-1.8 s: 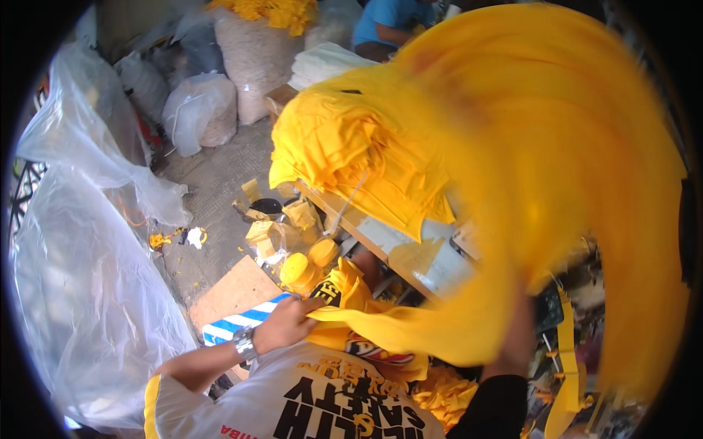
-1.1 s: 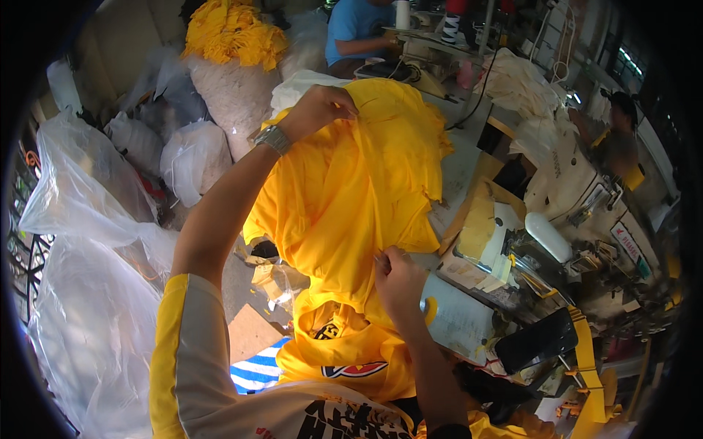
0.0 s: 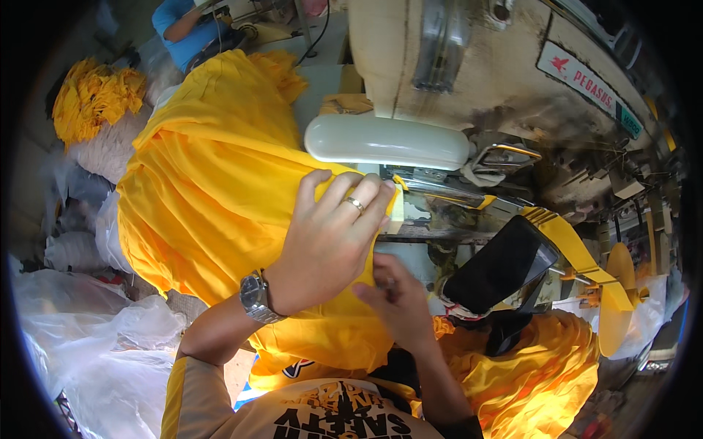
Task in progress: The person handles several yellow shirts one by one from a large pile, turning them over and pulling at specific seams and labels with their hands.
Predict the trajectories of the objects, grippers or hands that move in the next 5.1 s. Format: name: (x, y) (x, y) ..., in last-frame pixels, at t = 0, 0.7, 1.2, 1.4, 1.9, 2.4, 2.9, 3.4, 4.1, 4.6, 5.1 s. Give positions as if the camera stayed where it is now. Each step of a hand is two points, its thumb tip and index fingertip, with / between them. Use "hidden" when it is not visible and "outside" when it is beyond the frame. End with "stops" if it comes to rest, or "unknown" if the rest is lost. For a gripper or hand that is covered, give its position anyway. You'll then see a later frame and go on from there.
yellow shirt with Dickies logo: (269, 236) (318, 251) (312, 239) (307, 242) (314, 236) (310, 229) (312, 217) (324, 248) (344, 240) (323, 251) (322, 243)
small metal thread snips: hidden hidden (425, 269) (426, 266) (429, 257) (420, 267) (430, 262) (447, 240) (434, 251) (432, 260) (421, 257)
left hand: (376, 220)/(393, 188) (341, 200)/(377, 177) (286, 310)/(279, 306) (263, 295)/(260, 288) (260, 270)/(256, 259) (217, 241)/(213, 220) (212, 121)/(209, 92) (357, 229)/(351, 197) (329, 251)/(321, 211) (297, 279)/(291, 261) (261, 300)/(251, 288)
right hand: (361, 276)/(366, 276) (403, 278)/(405, 288) (391, 266)/(396, 281) (387, 263)/(387, 268) (389, 253)/(391, 259) (380, 262)/(386, 259) (387, 263)/(391, 262) (398, 236)/(399, 210) (394, 246)/(396, 252) (390, 253)/(393, 255) (378, 256)/(386, 252)

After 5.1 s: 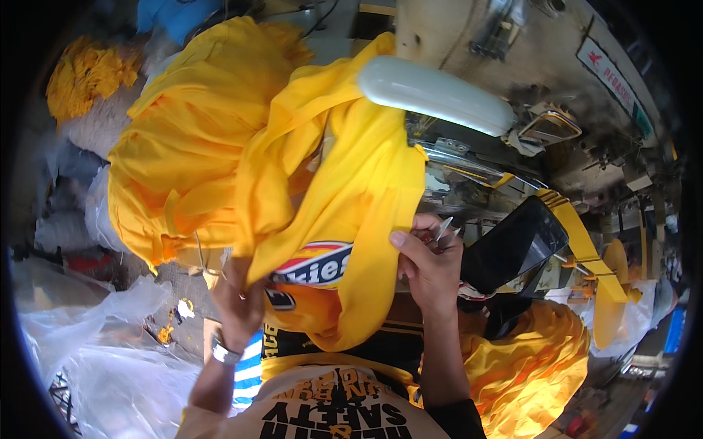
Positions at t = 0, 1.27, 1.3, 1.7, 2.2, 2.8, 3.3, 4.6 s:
yellow shirt with Dickies logo: (335, 214) (279, 147) (279, 147) (272, 149) (286, 163) (268, 220) (260, 257) (141, 238)
small metal thread snips: (439, 235) (445, 230) (445, 229) (427, 227) (401, 260) (389, 139) (341, 231) hidden
left hand: (262, 274)/(253, 260) (383, 231)/(404, 215) (380, 224)/(402, 211) (384, 174)/(408, 164) (370, 122)/(373, 103) (355, 256)/(364, 232) (275, 208)/(258, 201) (57, 263)/(37, 232)
right hand: (395, 230)/(402, 228) (411, 213)/(430, 194) (412, 210)/(429, 192) (411, 199)/(424, 169) (377, 265)/(396, 233) (381, 148)/(395, 149) (318, 242)/(327, 216) (185, 238)/(185, 201)

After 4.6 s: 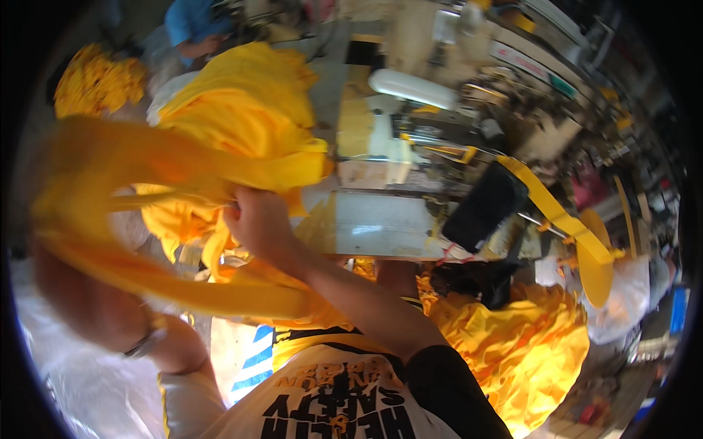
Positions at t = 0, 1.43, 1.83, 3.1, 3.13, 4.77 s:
yellow shirt with Dickies logo: (187, 203) hidden (511, 333) stops
yellow shirt with small black label: (236, 110) (236, 110) (236, 110) (224, 129) (226, 130) (225, 170)

